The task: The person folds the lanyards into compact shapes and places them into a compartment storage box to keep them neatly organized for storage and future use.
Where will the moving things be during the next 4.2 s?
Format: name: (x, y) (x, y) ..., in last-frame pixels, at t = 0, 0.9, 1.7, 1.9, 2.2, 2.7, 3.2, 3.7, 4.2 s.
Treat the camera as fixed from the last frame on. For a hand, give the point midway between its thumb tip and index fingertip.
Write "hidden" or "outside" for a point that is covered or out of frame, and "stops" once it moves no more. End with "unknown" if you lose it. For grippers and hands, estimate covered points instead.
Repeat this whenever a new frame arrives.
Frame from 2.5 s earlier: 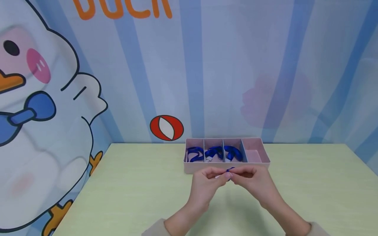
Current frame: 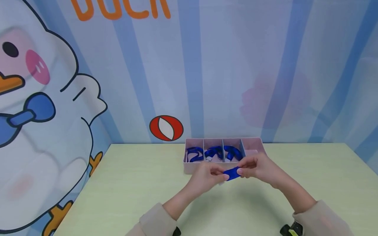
folded blue lanyard: (231, 174) (228, 165) (232, 156) (235, 155) (237, 153) (242, 149) (256, 149) (258, 155) hidden
left hand: (225, 171) (223, 163) (225, 154) (228, 153) (231, 151) (237, 148) (249, 147) (251, 151) unknown
right hand: (233, 167) (256, 144) (258, 148) stops

